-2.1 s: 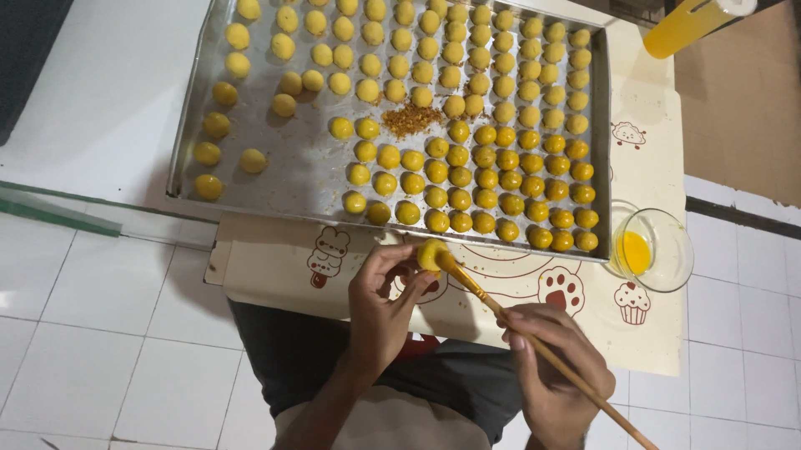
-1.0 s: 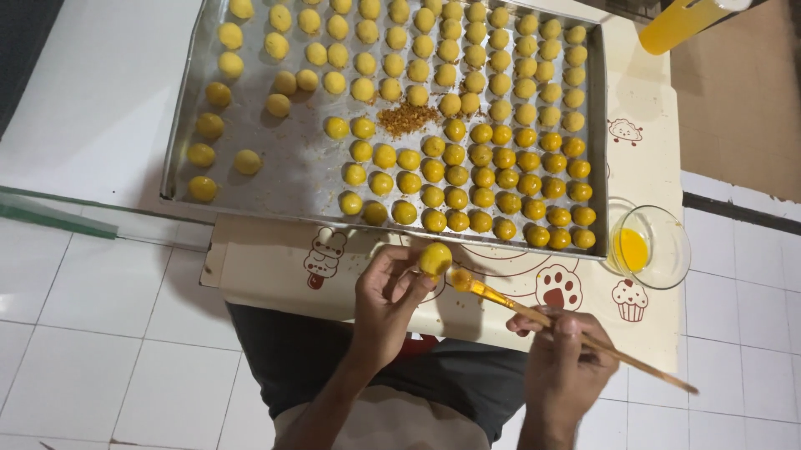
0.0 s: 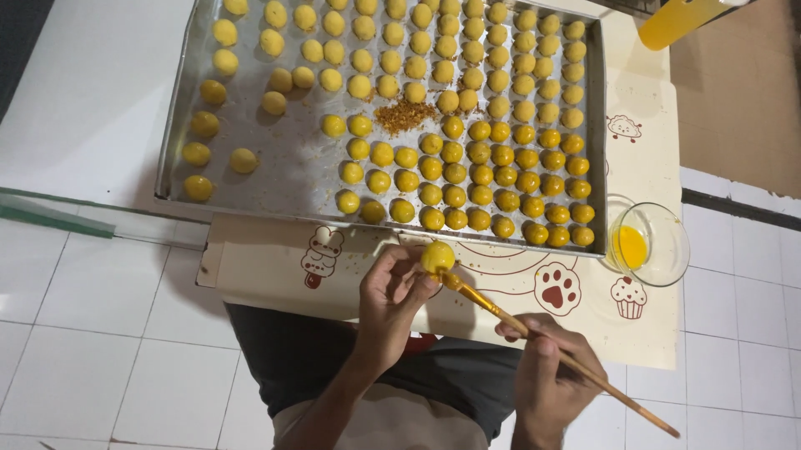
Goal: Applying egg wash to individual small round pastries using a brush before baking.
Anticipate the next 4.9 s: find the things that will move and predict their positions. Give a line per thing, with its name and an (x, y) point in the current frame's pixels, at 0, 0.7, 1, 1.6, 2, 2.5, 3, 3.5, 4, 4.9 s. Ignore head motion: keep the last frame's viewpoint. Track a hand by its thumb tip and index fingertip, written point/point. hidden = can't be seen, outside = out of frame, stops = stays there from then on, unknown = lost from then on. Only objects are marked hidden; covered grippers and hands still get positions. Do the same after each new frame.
wooden-handled brush: (561, 355) (567, 360) (550, 362) (549, 370) (565, 363) (550, 369) (557, 361) (568, 350) (542, 323) (424, 181)
round yellow pastry ball: (438, 259) (438, 257) (441, 260) (438, 257) (438, 260) (436, 260) (433, 260) (430, 262) (405, 250) (318, 151)
left hand: (435, 280)/(428, 256) (441, 279)/(423, 255) (444, 281)/(427, 253) (436, 276)/(421, 244) (439, 278)/(423, 245) (438, 279)/(421, 245) (437, 280)/(419, 246) (430, 279)/(418, 245) (407, 266)/(387, 238) (328, 169)/(306, 148)
right hand: (543, 337)/(533, 327) (551, 341)/(539, 329) (528, 341)/(521, 332) (529, 355)/(526, 342) (553, 350)/(547, 332) (530, 354)/(527, 343) (540, 341)/(531, 334) (550, 328)/(545, 317) (507, 296)/(498, 291) (381, 168)/(373, 167)

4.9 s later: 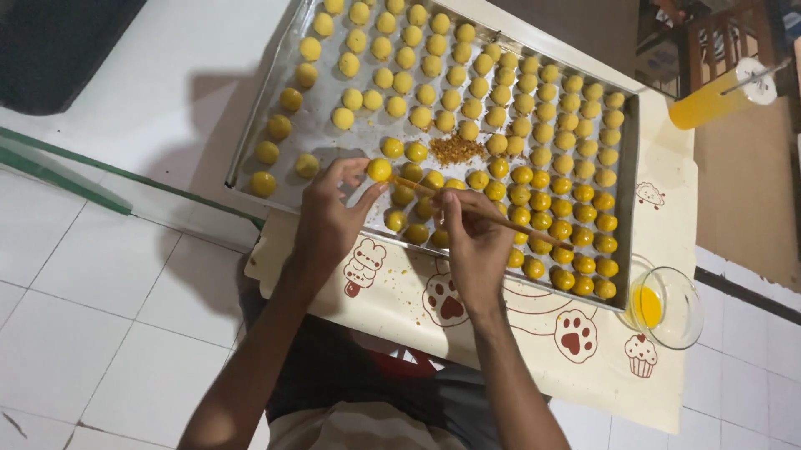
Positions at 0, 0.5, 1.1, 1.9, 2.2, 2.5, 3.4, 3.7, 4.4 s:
wooden-handled brush: (482, 214) (462, 199) (466, 207) (491, 203) (522, 272) (518, 303) (570, 348) (591, 365) (636, 402)
round yellow pastry ball: (343, 117) (343, 117) (343, 117) (343, 117) (343, 117) (344, 118) (440, 225) (503, 280) (558, 316)
left hand: (385, 188)/(367, 165) (379, 189)/(367, 167) (375, 192)/(369, 175) (375, 185)/(368, 165) (356, 140)/(336, 121) (357, 132)/(335, 115) (440, 245)/(433, 214) (499, 301)/(489, 266) (546, 337)/(546, 304)
right hand: (444, 196)/(436, 193) (424, 189)/(417, 183) (432, 191)/(426, 183) (455, 189)/(450, 183) (498, 255)/(490, 250) (501, 287)/(490, 281) (560, 331)/(549, 325) (580, 350)/(564, 339) (625, 374)/(596, 372)

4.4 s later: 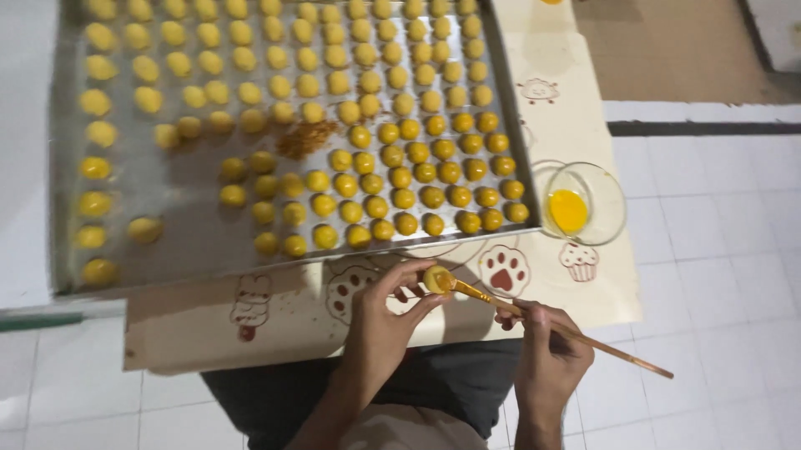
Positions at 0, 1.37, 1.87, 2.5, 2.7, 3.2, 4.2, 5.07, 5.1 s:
wooden-handled brush: (553, 326) (644, 248) (644, 260) (647, 273) (639, 277) (640, 282) (550, 345) (559, 342) (559, 342)
round yellow pastry ball: (437, 279) (439, 301) (437, 303) (433, 304) (436, 301) (450, 295) (426, 285) stops
left hand: (445, 298)/(436, 265) (445, 322)/(436, 288) (443, 324)/(434, 291) (441, 325)/(431, 291) (442, 322)/(434, 289) (454, 317)/(446, 283) (438, 306)/(425, 267) (429, 305)/(422, 261) (427, 303)/(422, 262)
right hand: (535, 303)/(511, 310) (612, 227)/(613, 230) (621, 235)/(616, 238) (632, 249)/(632, 246) (629, 250)/(622, 252) (630, 255)/(624, 254) (523, 333)/(522, 326) (531, 325)/(530, 318) (532, 324)/(531, 318)

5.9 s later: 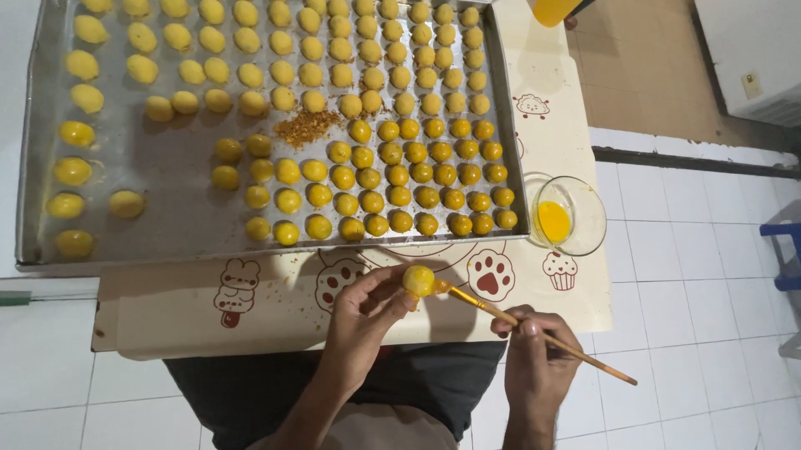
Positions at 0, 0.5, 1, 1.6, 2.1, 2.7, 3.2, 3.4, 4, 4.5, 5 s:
wooden-handled brush: (534, 333) (538, 337) (523, 348) (516, 349) (511, 332) (544, 349) (549, 370) (547, 375) (550, 365) (545, 367) (542, 351)
round yellow pastry ball: (418, 281) (420, 285) (408, 276) (407, 267) (408, 267) (419, 266) (435, 273) (436, 272) (447, 281) (438, 281) (428, 272)
left hand: (413, 296)/(412, 266) (417, 303)/(411, 272) (411, 296)/(408, 267) (395, 282)/(399, 263) (399, 284)/(398, 263) (414, 282)/(404, 261) (431, 288)/(421, 268) (430, 289)/(420, 268) (437, 298)/(439, 265) (429, 294)/(437, 268) (420, 285)/(423, 257)
right hand: (528, 324)/(513, 323) (528, 323)/(517, 320) (508, 332)/(504, 330) (505, 340)/(498, 335) (504, 322)/(494, 321) (533, 322)/(521, 332) (527, 345)/(522, 338) (519, 349)/(515, 346) (532, 346)/(528, 337) (536, 350)/(525, 346) (537, 333)/(523, 329)

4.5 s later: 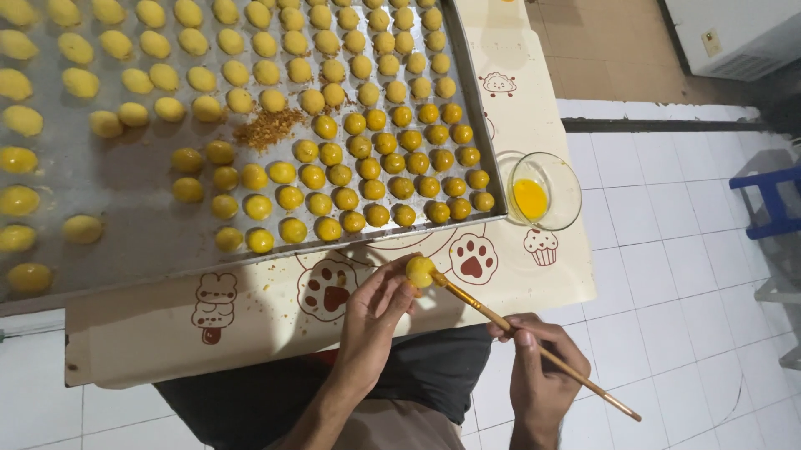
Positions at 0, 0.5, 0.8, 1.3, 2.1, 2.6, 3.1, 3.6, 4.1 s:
wooden-handled brush: (533, 345) (529, 329) (509, 327) (526, 327) (519, 342) stops
round yellow pastry ball: (421, 271) (409, 264) (410, 259) (407, 260) (401, 259) (399, 256) (402, 260) (402, 265) (404, 267)
left hand: (412, 286)/(418, 259) (402, 278)/(404, 248) (401, 276)/(407, 252) (398, 277)/(401, 250) (397, 278)/(392, 253) (396, 276)/(389, 251) (402, 287)/(390, 254) stops
right hand: (522, 330)/(512, 326) (523, 312)/(509, 310) (505, 313)/(491, 308) (510, 308)/(505, 301) (495, 324)/(493, 317) (500, 319)/(493, 313) (492, 321)/(488, 315) (497, 326)/(491, 319) (507, 320)/(499, 319)

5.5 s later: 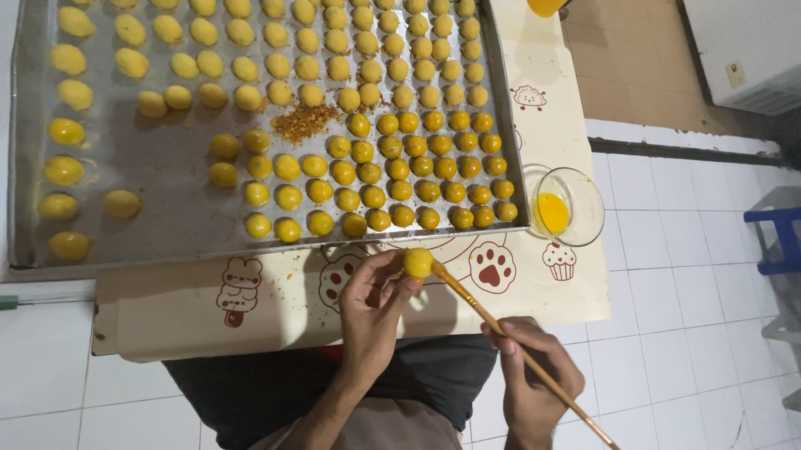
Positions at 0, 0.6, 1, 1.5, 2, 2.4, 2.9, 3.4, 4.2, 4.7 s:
wooden-handled brush: (526, 357) (518, 345) (511, 345) (509, 359) (508, 361) (514, 358) (527, 359) (534, 349) (415, 286) (354, 237)
round yellow pastry ball: (418, 262) (414, 262) (410, 262) (408, 261) (411, 262) (409, 262) (410, 266) (408, 268) (280, 254) (219, 214)
left hand: (416, 281)/(405, 253) (411, 281)/(397, 263) (407, 283)/(392, 265) (403, 281)/(388, 266) (402, 280)/(395, 265) (400, 280)/(392, 264) (403, 284)/(393, 266) (402, 287)/(389, 268) (287, 273)/(249, 257) (234, 232)/(178, 197)
right hand: (502, 338)/(502, 327) (505, 331)/(498, 322) (502, 329)/(493, 322) (483, 342)/(484, 334) (486, 350)/(487, 344) (487, 344)/(487, 338) (509, 347)/(503, 337) (516, 335)/(510, 324) (395, 273)/(385, 277) (317, 221)/(314, 228)

